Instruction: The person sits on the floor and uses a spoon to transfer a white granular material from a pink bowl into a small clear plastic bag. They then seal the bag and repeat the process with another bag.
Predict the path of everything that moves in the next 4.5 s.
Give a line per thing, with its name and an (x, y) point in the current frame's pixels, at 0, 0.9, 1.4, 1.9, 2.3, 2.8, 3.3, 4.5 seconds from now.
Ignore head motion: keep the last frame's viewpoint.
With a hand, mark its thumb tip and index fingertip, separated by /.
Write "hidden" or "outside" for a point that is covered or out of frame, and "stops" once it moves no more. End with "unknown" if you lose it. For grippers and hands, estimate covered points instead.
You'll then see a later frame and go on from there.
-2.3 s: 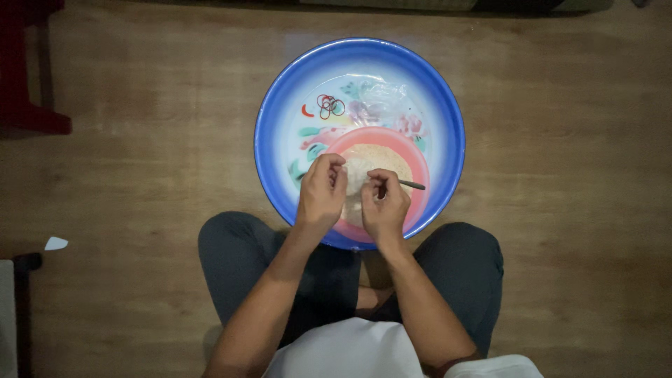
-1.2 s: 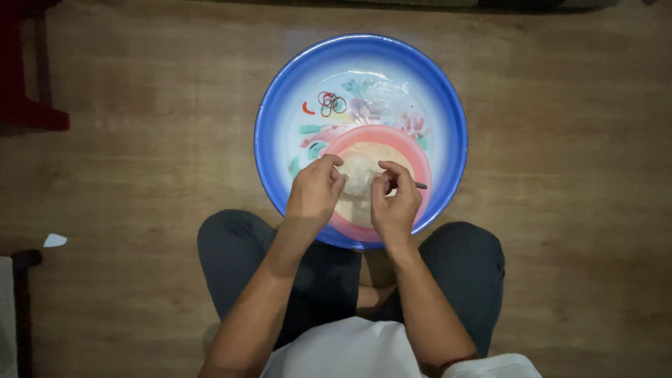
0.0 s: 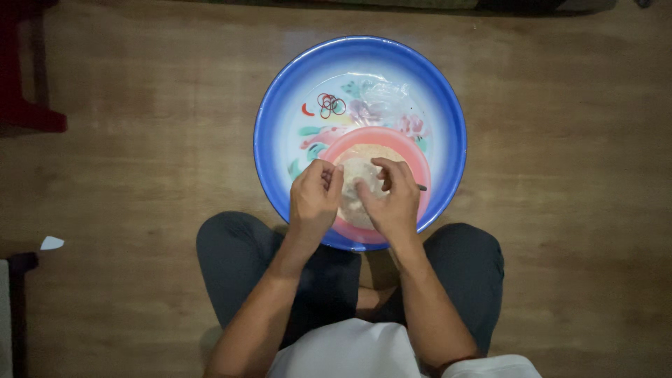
long metal spoon: (421, 188) (421, 188) (421, 188) (401, 174) (401, 167) (438, 163) (409, 163) (362, 138)
left hand: (341, 169)/(335, 175) (349, 163)/(343, 163) (329, 167)/(329, 160) (363, 195)/(338, 153) (364, 188)/(340, 152) (356, 190)/(335, 146) (356, 188)/(342, 149) (357, 194)/(364, 190)
right hand: (362, 185)/(374, 164) (382, 169)/(386, 164) (403, 168)/(404, 162) (405, 180)/(413, 177) (398, 175)/(405, 164) (429, 176)/(426, 170) (423, 194)/(415, 187) (394, 178)/(390, 176)

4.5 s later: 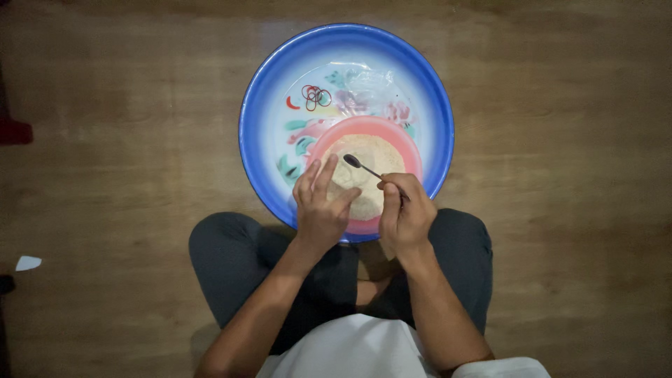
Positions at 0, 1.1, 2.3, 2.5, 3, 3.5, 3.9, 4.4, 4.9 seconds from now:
long metal spoon: (377, 175) (391, 164) (419, 172) (431, 176) (376, 169) (400, 165) (434, 169) (426, 168) (383, 175)
left hand: (351, 196)/(358, 191) (347, 191)/(324, 148) (341, 187)/(321, 147) (338, 190)/(321, 150) (341, 188)/(322, 147) (335, 190)/(325, 150) stops
right hand: (391, 180)/(386, 178) (419, 160)/(407, 160) (435, 173)/(428, 171) (458, 184)/(447, 181) (389, 173)/(381, 173) (432, 167)/(420, 164) (473, 175)/(461, 174) (444, 171)/(435, 169) (399, 188)/(392, 185)

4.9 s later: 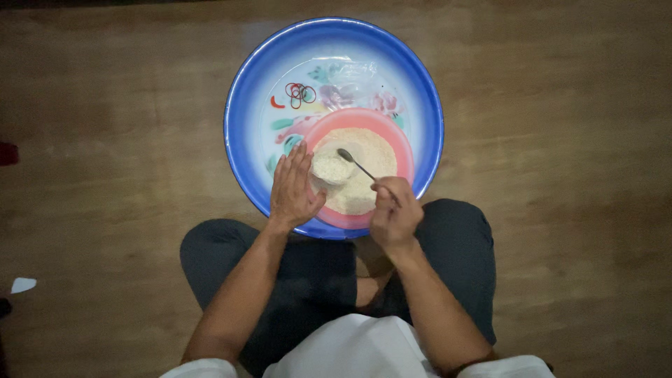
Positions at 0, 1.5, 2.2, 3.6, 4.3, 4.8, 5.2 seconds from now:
long metal spoon: (368, 173) (413, 167) (364, 172) (416, 167) (360, 174) (389, 166) (423, 170)
right hand: (384, 186)/(378, 183) (435, 166)/(425, 166) (378, 177)/(373, 175) (436, 167)/(428, 165) (369, 178)/(364, 174) (421, 166)/(409, 165) (462, 173)/(449, 173)

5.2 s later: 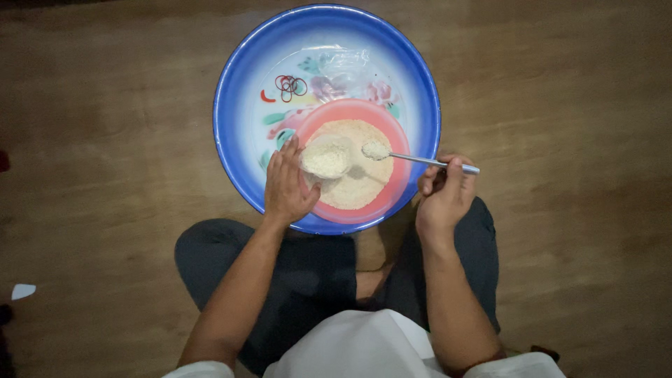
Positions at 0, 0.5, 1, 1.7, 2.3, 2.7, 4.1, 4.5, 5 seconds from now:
long metal spoon: (419, 160) (420, 158) (360, 164) (386, 159) (415, 159) (414, 157) (418, 160) (418, 155) (382, 174)
right hand: (459, 161)/(446, 162) (441, 162)/(431, 162) (376, 172)/(370, 170) (422, 158)/(408, 157) (443, 156)/(432, 157) (442, 165)/(429, 162) (460, 161)/(445, 161) (441, 154)/(430, 155) (412, 192)/(399, 184)

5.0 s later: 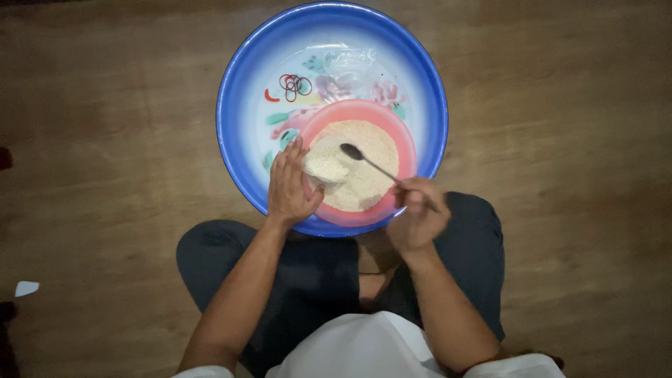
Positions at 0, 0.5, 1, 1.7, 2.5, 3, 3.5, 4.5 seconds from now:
long metal spoon: (386, 174) (369, 165) (397, 165) (419, 149) (365, 167) (390, 164) (424, 164) (354, 172)
right hand: (416, 193)/(404, 185) (393, 158)/(380, 159) (436, 164)/(420, 166) (437, 155)/(428, 153) (383, 166)/(371, 166) (426, 162)/(412, 161) (464, 166)/(451, 166) (366, 179)/(364, 178)

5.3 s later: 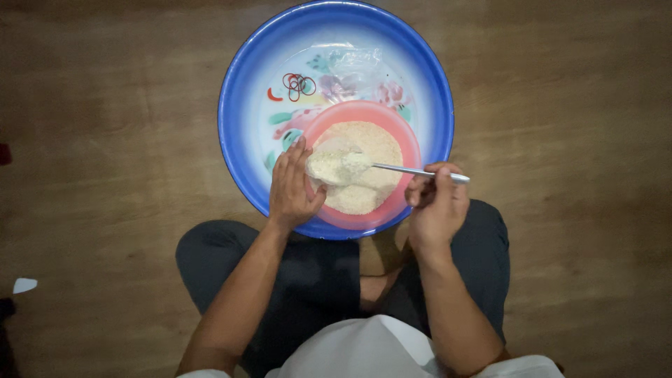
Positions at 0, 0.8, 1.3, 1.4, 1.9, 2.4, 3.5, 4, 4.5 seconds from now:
long metal spoon: (405, 170) (425, 152) (369, 170) (364, 172) (380, 164) (422, 163) (388, 165) (376, 158) (376, 160)
left hand: (324, 188)/(309, 148) (322, 187)/(308, 147) (323, 189)/(309, 149) (322, 187)/(309, 149) (322, 188)/(309, 148) (323, 188)/(310, 150) (340, 175)/(323, 169) (343, 180)/(340, 177) (347, 179)/(343, 181)
right hand: (448, 169)/(432, 169) (444, 158)/(433, 156) (380, 175)/(378, 174) (376, 174)/(372, 173) (413, 160)/(400, 162) (464, 164)/(450, 165) (407, 173)/(400, 169) (392, 163)/(386, 160) (390, 168)/(384, 165)

